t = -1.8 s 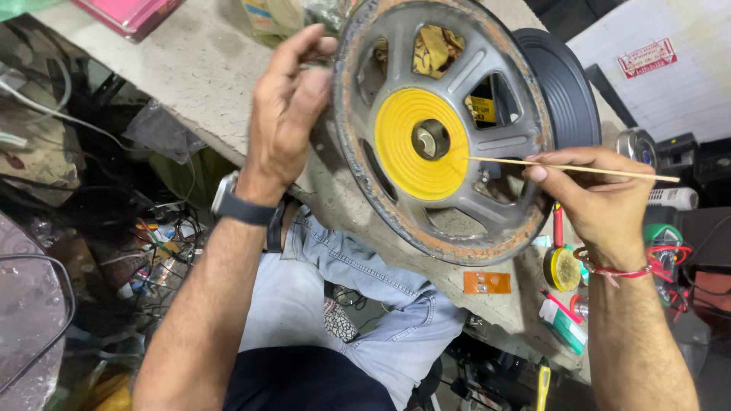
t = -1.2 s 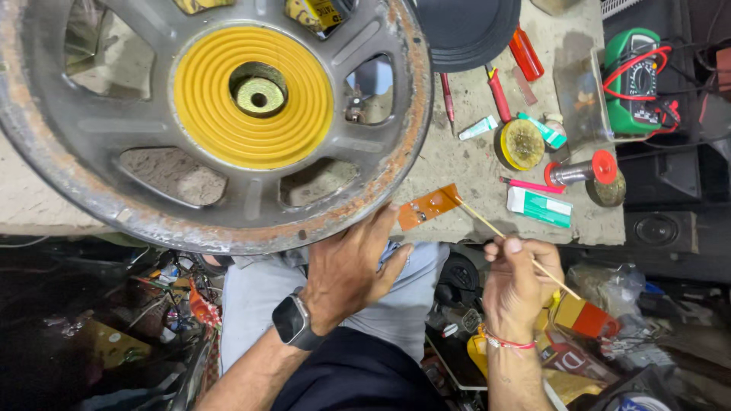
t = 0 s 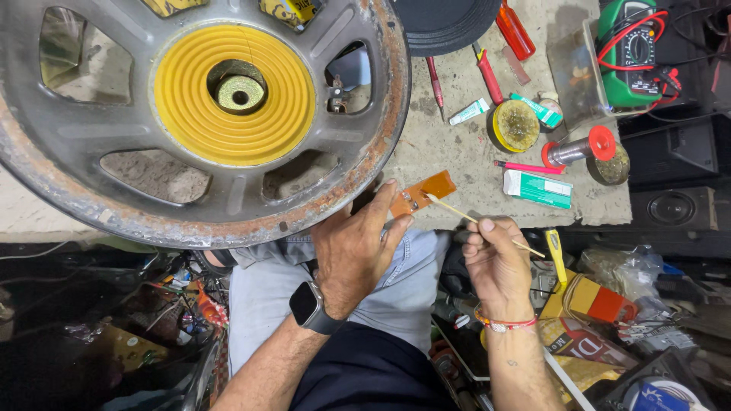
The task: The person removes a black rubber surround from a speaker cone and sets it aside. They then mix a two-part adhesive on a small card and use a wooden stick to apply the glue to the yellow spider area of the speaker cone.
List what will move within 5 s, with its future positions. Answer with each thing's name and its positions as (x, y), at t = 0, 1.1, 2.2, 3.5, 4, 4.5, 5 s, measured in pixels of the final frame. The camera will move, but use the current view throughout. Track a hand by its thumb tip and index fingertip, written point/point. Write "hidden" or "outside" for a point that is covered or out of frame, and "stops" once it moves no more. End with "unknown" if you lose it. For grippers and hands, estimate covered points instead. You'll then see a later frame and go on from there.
thin wooden stick: (485, 226) (343, 74) (183, 179) (260, 62) outside (131, 101) (21, 108)
small orange mixing card: (421, 194) (373, 199) stops
right hand: (489, 223)/(492, 227) (377, 153)/(390, 145) (151, 168)/(147, 167) (215, 77)/(227, 61) (175, 27)/(188, 3) (114, 120)/(109, 106) (30, 148)/(4, 124)

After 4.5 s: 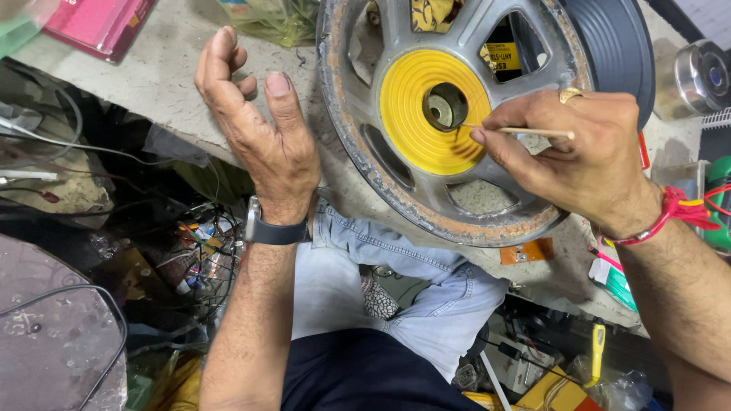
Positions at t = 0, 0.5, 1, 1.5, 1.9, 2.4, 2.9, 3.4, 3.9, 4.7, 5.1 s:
thin wooden stick: (516, 130) (471, 112) (443, 54) (488, 11) (466, 113) (488, 179) (508, 194) (550, 167) (545, 156) (584, 118) (602, 77)
metal speaker frame with yellow spider: (452, 103) (452, 103) (452, 103) (452, 103) (452, 103) (452, 103) (452, 103) (452, 103) (452, 103) (462, 97) (496, 102)
left hand: (279, 80)/(227, 45) (277, 82)/(222, 46) (278, 78)/(227, 42) (280, 80)/(245, 43) (278, 83)/(249, 43) (273, 82)/(244, 41) (275, 81)/(253, 47) (276, 82)/(260, 49) (369, 191)/(291, 105) (358, 134)/(347, 43) (372, 95)/(383, 26)
right hand: (481, 134)/(500, 127) (434, 132)/(449, 115) (419, 92)/(439, 79) (441, 47)/(456, 48) (430, 116)/(437, 102) (474, 178)/(459, 166) (501, 200)/(483, 189) (532, 157)/(514, 157) (527, 158)/(511, 152) (548, 130)/(544, 114) (562, 100)/(557, 87)

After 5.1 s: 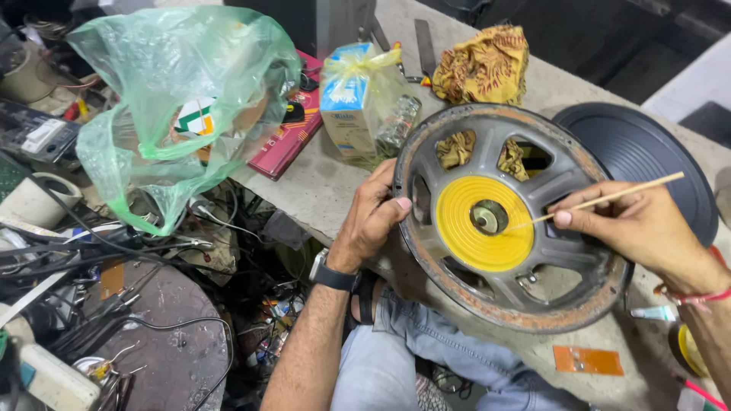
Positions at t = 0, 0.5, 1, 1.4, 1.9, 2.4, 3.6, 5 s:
thin wooden stick: (594, 202) (589, 190) (573, 250) (518, 239) (447, 200) (472, 143) outside outside
metal speaker frame with yellow spider: (508, 217) (501, 223) (499, 219) (507, 224) (494, 226) (498, 229) (490, 221) (477, 233)
small orange mixing card: (587, 361) (587, 361) (587, 361) (587, 361) (587, 361) (587, 361) (587, 361) (574, 378)
left hand: (402, 207)/(414, 168) (405, 208)/(424, 187) (407, 209)/(419, 175) (432, 259)/(417, 210) (491, 333)/(448, 276) (539, 400)/(482, 318) (463, 294)/(477, 263) (584, 397)/(585, 355)
right hand: (563, 217)/(559, 208) (562, 206)/(563, 205) (550, 255)/(547, 243) (508, 254)/(505, 241) (449, 222)/(452, 208) (455, 173)/(473, 171) outside outside

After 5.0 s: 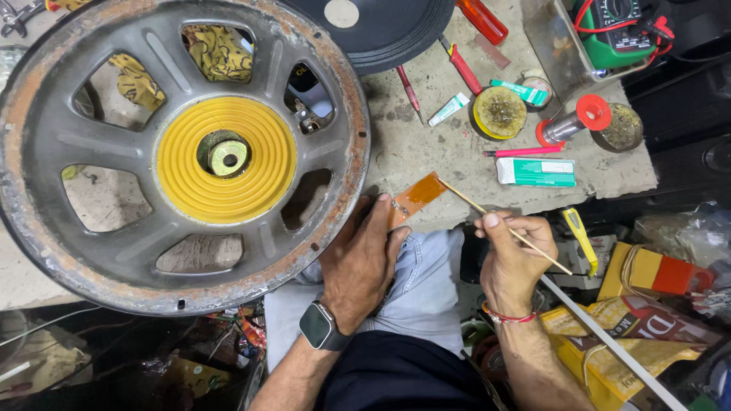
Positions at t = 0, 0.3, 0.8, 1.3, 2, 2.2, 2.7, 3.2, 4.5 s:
thin wooden stick: (505, 226) (491, 229) (479, 240) (478, 229) (469, 252) (468, 255) (495, 265) (474, 274) (515, 195)
left hand: (405, 233)/(383, 198) (399, 229)/(381, 195) (397, 231)/(366, 194) (406, 233)/(379, 204) (408, 234)/(377, 205) (407, 234)/(377, 206) (411, 237)/(370, 200) (418, 241)/(371, 198) (401, 248)/(349, 194)
right hand: (492, 218)/(507, 221) (471, 224)/(490, 228) (456, 232)/(473, 234) (465, 224)/(480, 227) (450, 239)/(467, 245) (451, 241)/(467, 250) (471, 248)/(485, 260) (454, 259)/(468, 271) (510, 184)/(513, 187)

